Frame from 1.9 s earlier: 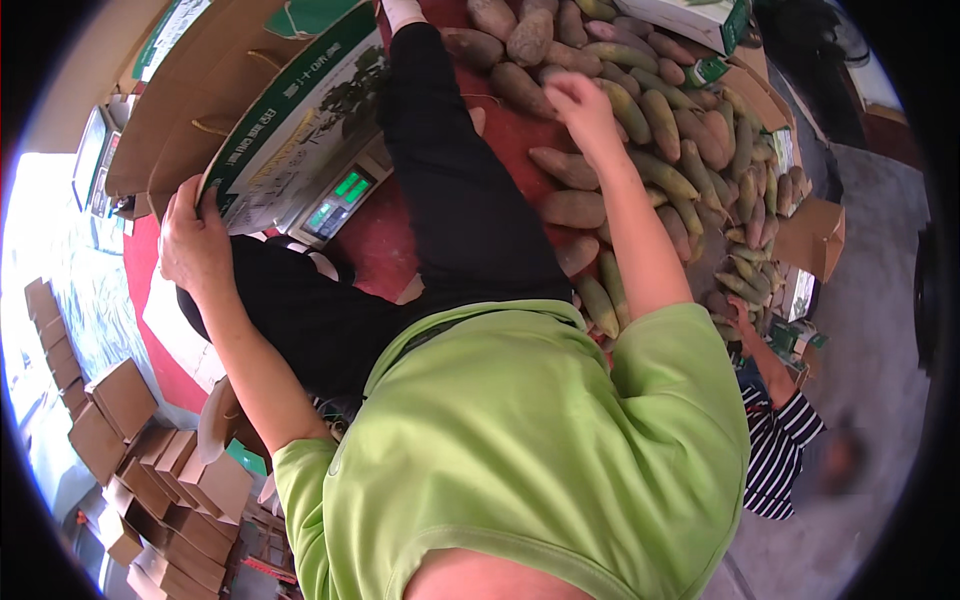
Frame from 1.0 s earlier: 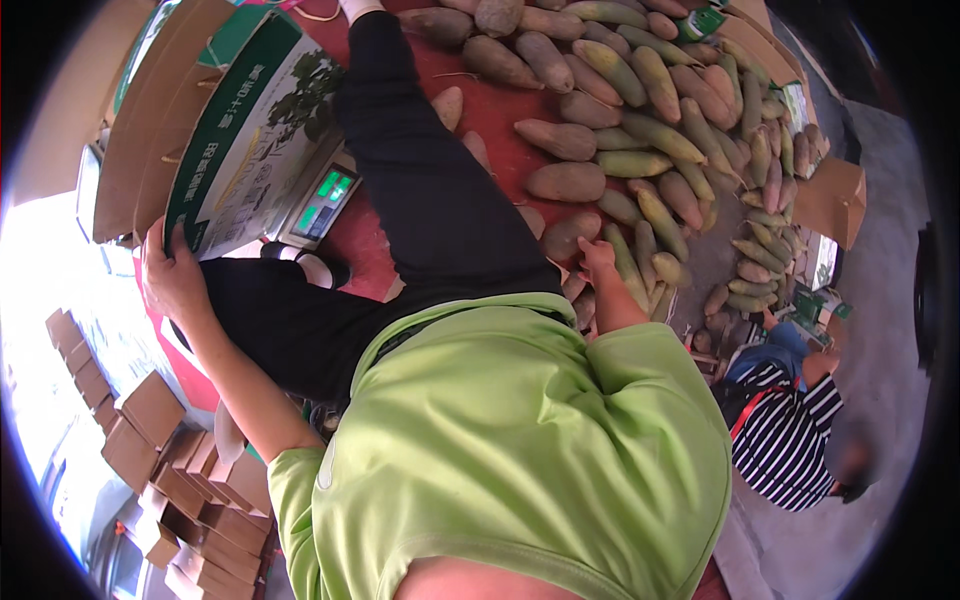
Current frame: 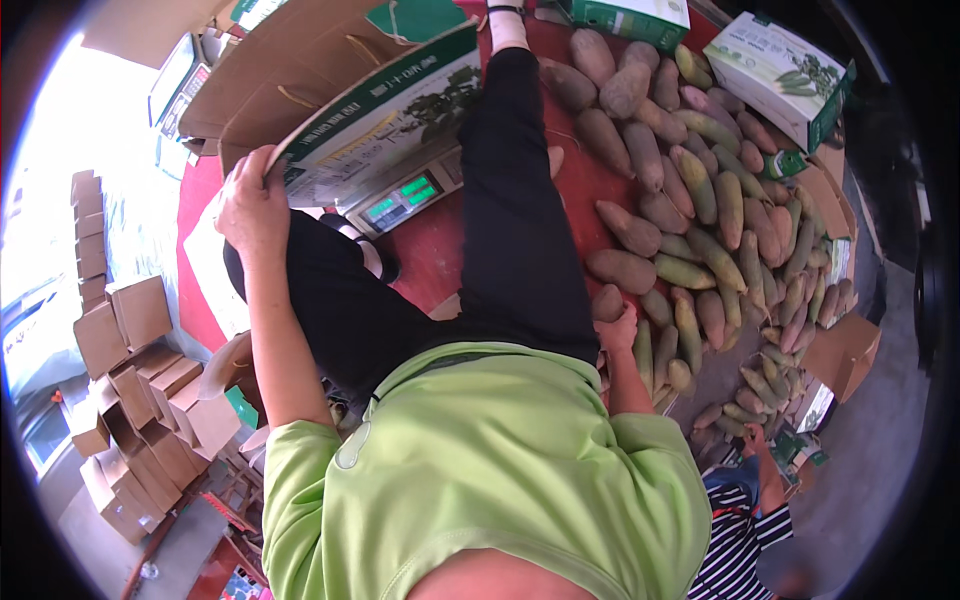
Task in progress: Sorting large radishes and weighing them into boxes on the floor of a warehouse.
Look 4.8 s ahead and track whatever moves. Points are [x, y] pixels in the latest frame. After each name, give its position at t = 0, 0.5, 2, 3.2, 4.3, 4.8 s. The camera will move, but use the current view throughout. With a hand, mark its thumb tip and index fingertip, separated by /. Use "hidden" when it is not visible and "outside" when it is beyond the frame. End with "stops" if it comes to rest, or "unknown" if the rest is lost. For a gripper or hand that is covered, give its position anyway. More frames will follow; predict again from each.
plump brownish radish: [607, 303] [646, 94] hidden hidden hidden [328, 102]
long green radish: [643, 354] [643, 354] [643, 354] [643, 354] [658, 313] [687, 82]
left hand: [274, 164]/[272, 149] [276, 169]/[277, 153] [269, 159]/[264, 144] [258, 155]/[249, 143] [276, 157]/[274, 143] [274, 164]/[276, 149]
right hand: [593, 325]/[628, 303] [636, 133]/[699, 78] [662, 247]/[668, 236] [629, 394]/[647, 392] [657, 309]/[682, 306] [711, 94]/[760, 63]

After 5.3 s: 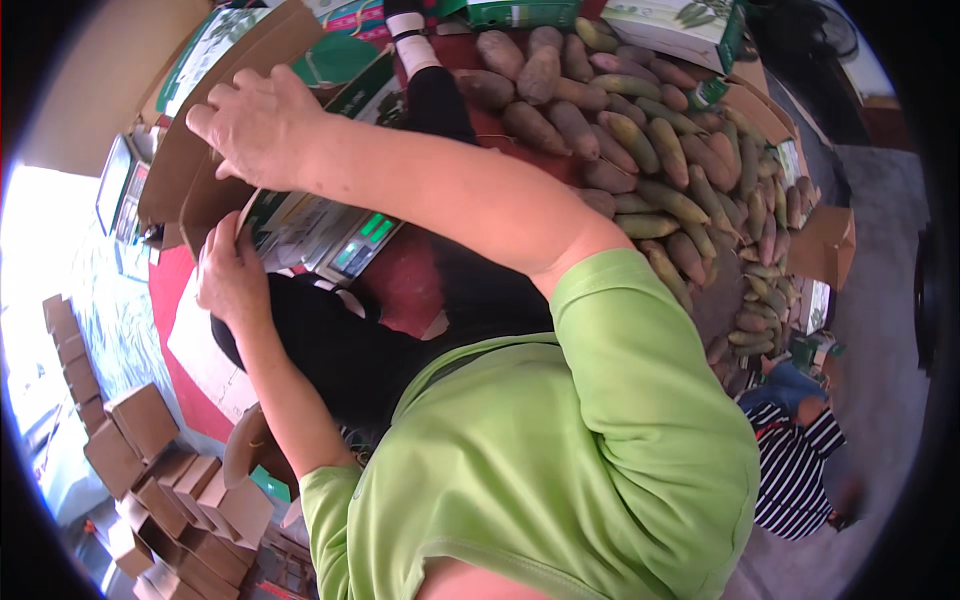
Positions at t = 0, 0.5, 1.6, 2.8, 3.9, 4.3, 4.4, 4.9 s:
open green and white cardboard box: [278, 187] [298, 140] [294, 148] [283, 146] [294, 137] [294, 129] [296, 126] [263, 143]
long green radish: [405, 68] [282, 117] stops
left hand: [241, 229]/[236, 214] [237, 223]/[232, 209] [225, 227]/[213, 216] [238, 224]/[233, 211] stops
right hand: [222, 158]/[209, 116] [566, 168]/[571, 158] [551, 281]/[554, 276] [549, 271]/[549, 264] [535, 270]/[544, 268] [545, 249]/[548, 245] [544, 235]/[545, 229] [396, 34]/[386, 19]

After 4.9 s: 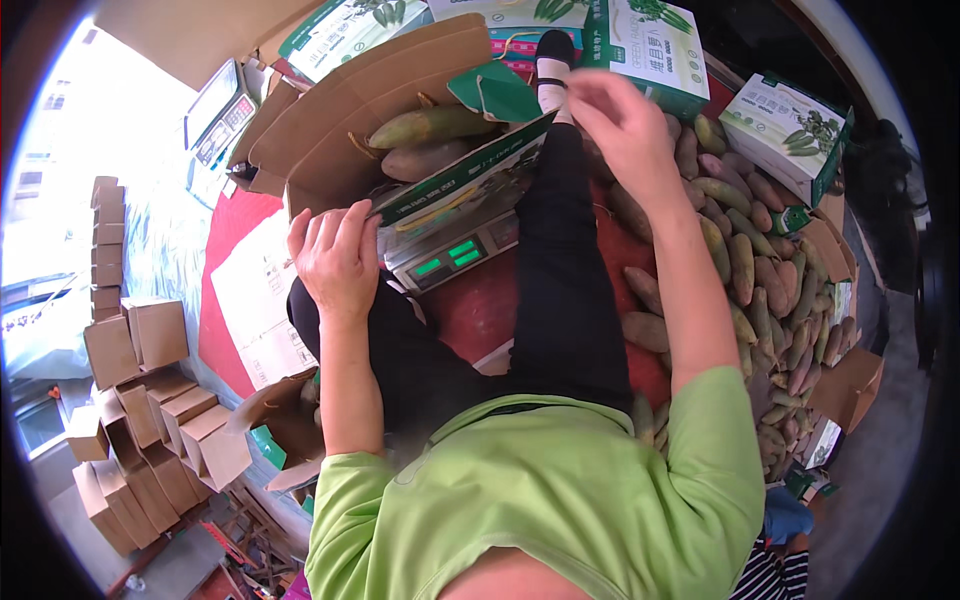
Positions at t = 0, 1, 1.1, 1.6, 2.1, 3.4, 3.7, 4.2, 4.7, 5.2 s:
open green and white cardboard box: [413, 150] [388, 162] [404, 159] [420, 168] [410, 161] [307, 194] [235, 253] [261, 335] [243, 316] [243, 316]
long green radish: [432, 126] [410, 94] [405, 85] [711, 160] [659, 266] stops
left hand: [374, 217]/[366, 207] [372, 208]/[360, 207] [376, 206]/[364, 205] [367, 202]/[362, 200] [381, 208]/[367, 205] [240, 290]/[234, 292] [206, 358]/[205, 358] [236, 403]/[235, 402] [263, 308]/[261, 296] [401, 250]/[402, 239]
right hand: [573, 105]/[567, 85] [414, 95]/[404, 68] [429, 42]/[421, 7] [743, 170]/[752, 165] [676, 225]/[683, 219] [287, 69]/[291, 58] [226, 176]/[227, 166] [288, 247]/[292, 236] [573, 148]/[570, 153] [661, 234]/[659, 235]

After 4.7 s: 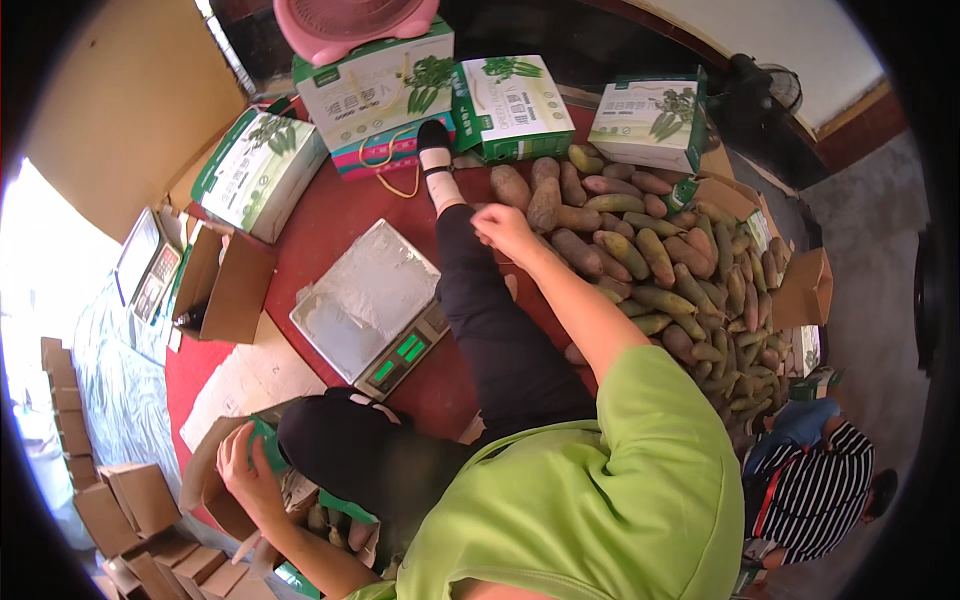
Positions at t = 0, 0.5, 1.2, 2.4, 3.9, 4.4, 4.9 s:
green and white radish carton: [650, 123] [650, 123] [650, 123] [662, 140] [664, 148] [654, 154] [642, 156]
left hand: [255, 440]/[250, 430] [363, 356]/[360, 346] [355, 346]/[352, 341] [341, 354]/[338, 347] [348, 342]/[346, 336] [342, 353]/[339, 346] [343, 354]/[342, 346]
right hand: [476, 222]/[474, 226] [575, 264]/[573, 264] [660, 179]/[673, 171] [608, 206]/[616, 198] [603, 170]/[607, 161] [695, 172]/[709, 176] [641, 181]/[646, 188]

